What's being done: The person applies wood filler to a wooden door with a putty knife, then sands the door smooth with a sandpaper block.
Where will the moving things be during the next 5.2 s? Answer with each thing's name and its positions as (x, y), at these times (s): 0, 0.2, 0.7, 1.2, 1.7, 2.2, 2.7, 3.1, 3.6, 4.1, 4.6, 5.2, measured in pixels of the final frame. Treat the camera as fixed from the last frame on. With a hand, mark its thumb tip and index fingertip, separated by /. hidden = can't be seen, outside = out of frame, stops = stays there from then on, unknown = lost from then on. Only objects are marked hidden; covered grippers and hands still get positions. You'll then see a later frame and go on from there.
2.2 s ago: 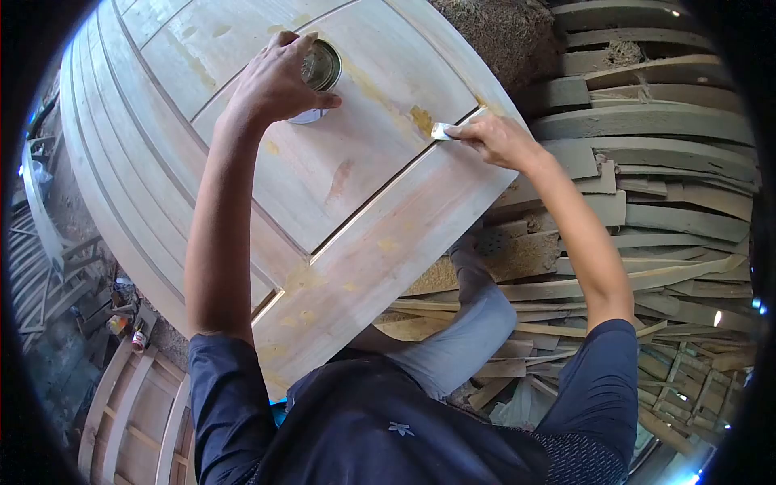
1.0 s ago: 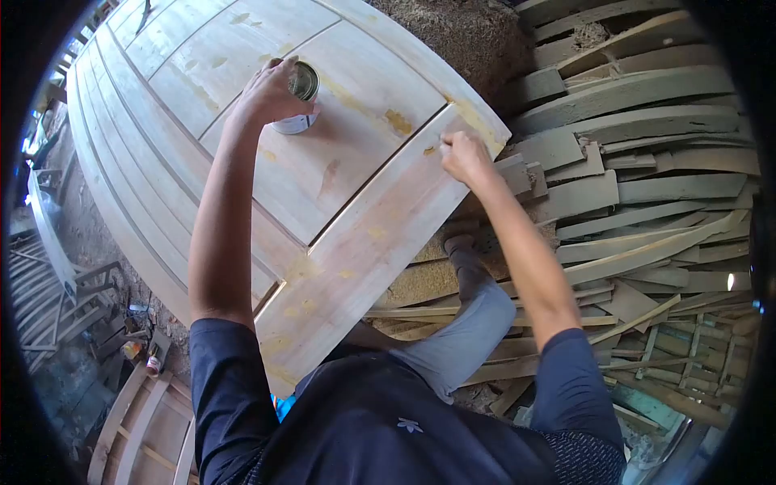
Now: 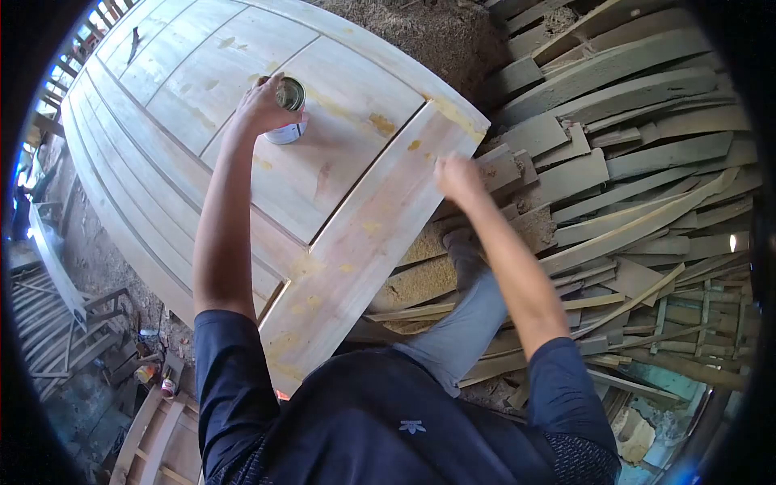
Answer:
putty knife: (451, 176) (448, 222) (336, 144) (276, 88) (284, 98) stops
small folded sandpaper piece: hidden hidden (243, 191) (243, 191) (243, 191) (243, 191) (243, 191) (243, 191) (243, 191) (243, 191) (268, 185) (234, 200)
left hand: (301, 118)/(279, 72) (302, 117)/(279, 72) (240, 310)/(189, 310) (247, 356)/(220, 357) (244, 348)/(224, 348) (249, 362)/(233, 349) (288, 426)/(285, 399) (218, 425)/(228, 423) (102, 378)/(115, 383) (109, 303)/(118, 292) (86, 272)/(90, 265) (120, 147)/(131, 122)
right hand: (433, 183)/(436, 185) (431, 215)/(433, 222) (320, 136)/(314, 143) (277, 78)/(286, 67) (306, 229)/(326, 239) (447, 349)/(457, 362) (407, 397)/(414, 409) (301, 382)/(317, 392) (119, 319)/(125, 323) (183, 235)/(196, 243) (255, 185)/(266, 184) (220, 196)/(224, 200)

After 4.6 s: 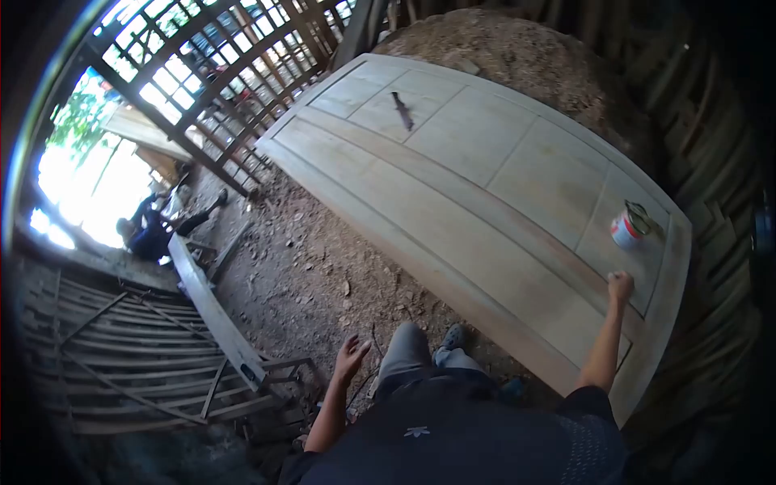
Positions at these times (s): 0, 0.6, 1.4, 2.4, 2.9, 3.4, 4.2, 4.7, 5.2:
red and white wood filler can: (629, 227) (629, 227) (618, 216) (506, 165) stops
putty knife: (644, 219) (644, 219) (632, 201) (510, 143) stops
small folded sandpaper piece: (612, 276) (618, 285) (631, 351) (651, 293) (663, 245) (657, 277) (659, 272) (669, 220) (649, 298)
left hand: (368, 344)/(358, 336) (548, 224)/(551, 204) (620, 224)/(630, 191) (520, 161)/(505, 121) (574, 177)/(575, 159) stops
right hand: (612, 276)/(615, 276) (617, 281)/(619, 285) (634, 349)/(633, 351) (653, 289)/(656, 287) (662, 253)/(665, 250) (658, 274)/(660, 272) (660, 268)/(661, 267) (666, 227)/(669, 224) (648, 297)/(653, 288)

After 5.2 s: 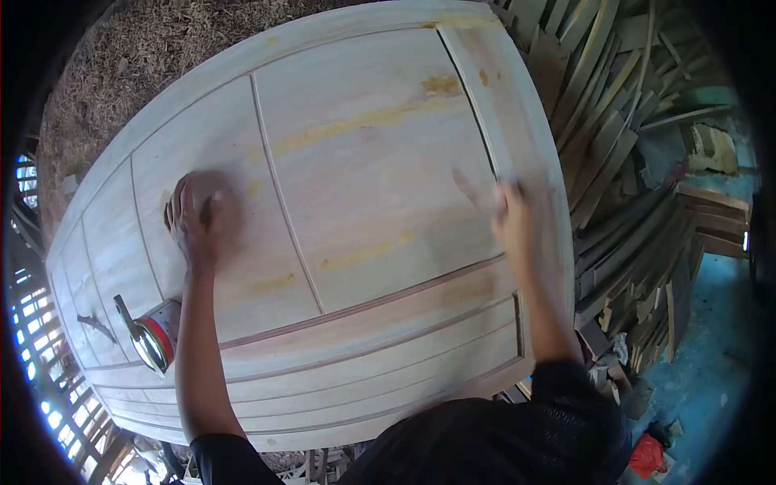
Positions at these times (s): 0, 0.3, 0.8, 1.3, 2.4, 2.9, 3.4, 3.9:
small folded sandpaper piece: (500, 194) (503, 202) (502, 180) (456, 53) (506, 205) (374, 29) (251, 67) (171, 117)
right hand: (497, 200)/(497, 183) (502, 215)/(505, 205) (505, 184)/(510, 184) (456, 65)/(461, 51) (510, 208)/(512, 206) (373, 30)/(371, 29) (250, 69)/(246, 70) (177, 114)/(173, 113)

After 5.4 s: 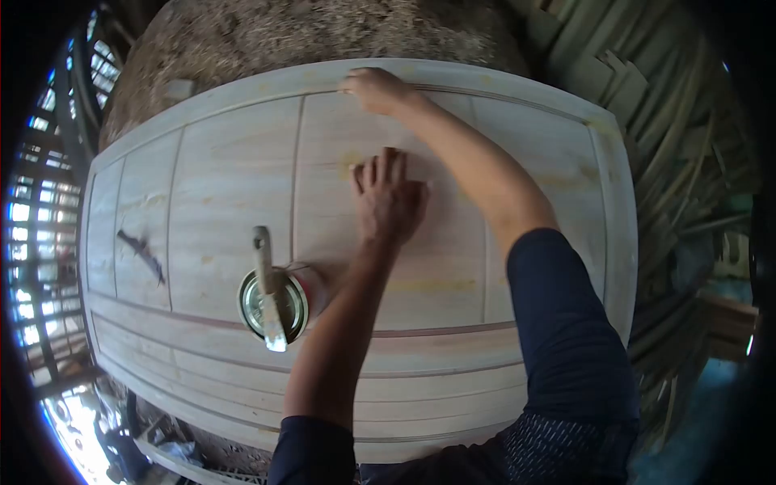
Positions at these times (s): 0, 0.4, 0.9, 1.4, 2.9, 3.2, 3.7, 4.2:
small folded sandpaper piece: (346, 85) (469, 92) (568, 116) (564, 114) (500, 94) (487, 90) (510, 96) (442, 83)
left hand: (425, 184)/(403, 156) (437, 192)/(426, 164) (440, 198)/(432, 172) stops
right hand: (353, 94)/(344, 92) (480, 102)/(464, 96) (566, 123)/(555, 116) (569, 121)/(561, 115) (491, 94)/(490, 89) (488, 95)/(487, 89) (501, 94)/(501, 90) (437, 90)/(442, 86)

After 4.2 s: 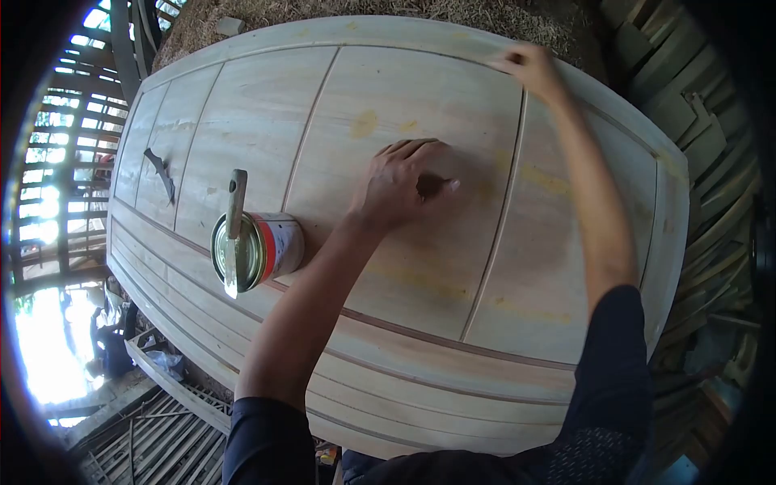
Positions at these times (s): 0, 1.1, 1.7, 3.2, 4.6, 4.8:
small folded sandpaper piece: (497, 59) (559, 84) (624, 125) (406, 39) (285, 38) (474, 52)
left hand: (452, 183)/(444, 151) (456, 183)/(455, 152) (453, 181)/(448, 150) (169, 276)/(158, 269) (216, 208)/(200, 176) (212, 206)/(200, 176)
right hand: (490, 65)/(497, 63) (568, 90)/(568, 84) (623, 127)/(622, 120) (401, 43)/(406, 39) (294, 42)/(301, 37) (468, 52)/(472, 50)

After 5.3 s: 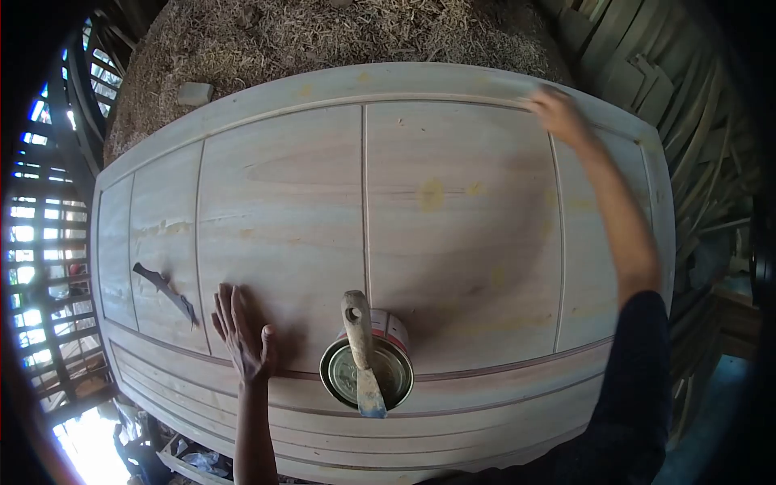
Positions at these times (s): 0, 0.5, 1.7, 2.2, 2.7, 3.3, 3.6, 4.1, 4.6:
small folded sandpaper piece: (530, 102) (546, 109) (402, 92) (423, 89) (548, 105) (520, 102) (576, 114) (506, 101) (292, 105)
right hand: (527, 103)/(523, 100) (535, 111)/(535, 110) (399, 97)/(405, 94) (423, 94)/(428, 90) (537, 107)/(536, 103) (523, 109)/(522, 102) (571, 117)/(571, 113) (497, 100)/(499, 96) (288, 111)/(297, 102)

